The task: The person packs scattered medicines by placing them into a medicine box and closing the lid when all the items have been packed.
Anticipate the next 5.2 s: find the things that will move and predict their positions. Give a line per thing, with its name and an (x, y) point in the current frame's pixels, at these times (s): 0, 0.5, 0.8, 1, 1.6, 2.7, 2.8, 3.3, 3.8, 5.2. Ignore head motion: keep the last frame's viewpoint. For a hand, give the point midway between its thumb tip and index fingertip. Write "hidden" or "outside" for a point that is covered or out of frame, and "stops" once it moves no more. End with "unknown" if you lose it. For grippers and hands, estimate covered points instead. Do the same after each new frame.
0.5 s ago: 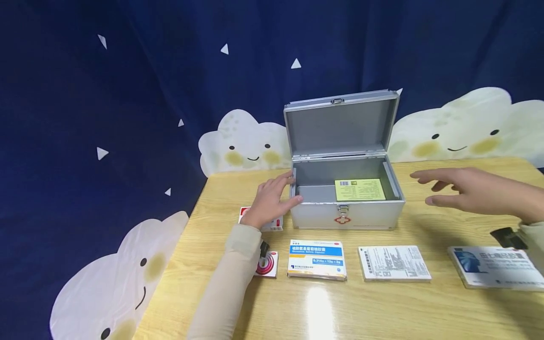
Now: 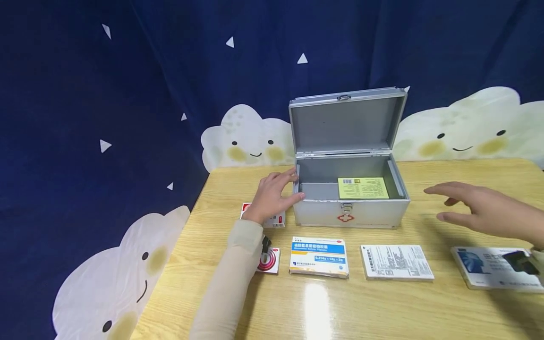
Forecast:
right hand: (432, 204) (443, 223) (459, 245) (461, 257) (471, 266) (473, 269) (472, 267) (471, 268) (468, 267) (470, 262)

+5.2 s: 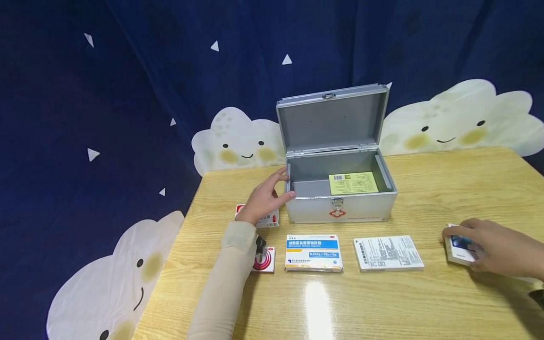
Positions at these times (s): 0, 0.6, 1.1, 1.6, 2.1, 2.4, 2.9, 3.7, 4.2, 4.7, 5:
white medicine box with blue head graphic: (483, 248) (482, 245) (472, 231) (467, 220) (462, 211) (461, 204) (449, 197) (424, 188) (405, 187) (382, 180) (364, 173)
right hand: (457, 249) (455, 241) (445, 227) (444, 220) (439, 211) (439, 206) (426, 200) (398, 194) (382, 197) (360, 190) (344, 182)

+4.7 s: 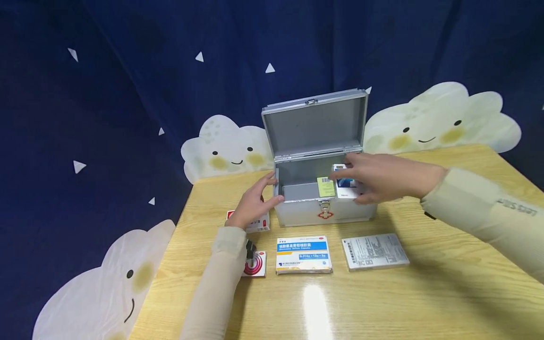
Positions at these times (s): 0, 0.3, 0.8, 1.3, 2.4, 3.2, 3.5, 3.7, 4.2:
white medicine box with blue head graphic: (363, 180) (346, 174) (340, 166) (324, 168) (320, 173) (319, 177) (323, 179) stops
right hand: (343, 191) (328, 184) (322, 176) (306, 176) (305, 182) (305, 185) (310, 187) (312, 187) (315, 186)

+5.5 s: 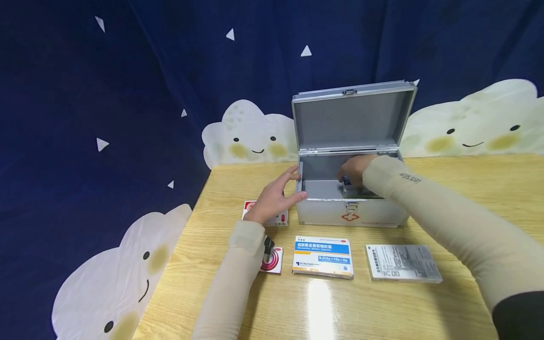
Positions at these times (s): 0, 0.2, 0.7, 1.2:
right hand: (351, 183) (354, 181) (350, 166) (368, 166)

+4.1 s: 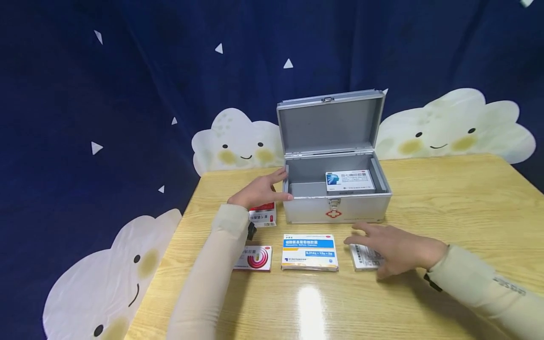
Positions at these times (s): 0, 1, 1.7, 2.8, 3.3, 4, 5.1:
white medicine box with black text: (382, 252) (382, 253) (382, 251) (385, 244) (388, 229) (388, 198) (348, 173)
right hand: (364, 258) (364, 260) (366, 259) (369, 251) (368, 237) (368, 205) (332, 181)

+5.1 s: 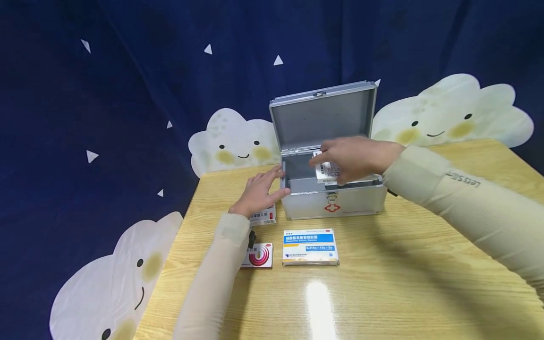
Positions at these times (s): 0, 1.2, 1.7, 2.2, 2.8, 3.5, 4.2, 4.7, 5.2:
white medicine box with black text: (343, 167) (333, 166) (328, 164) (331, 169) (337, 168) (339, 174) stops
right hand: (327, 176) (320, 172) (317, 169) (319, 174) (325, 173) (327, 174) stops

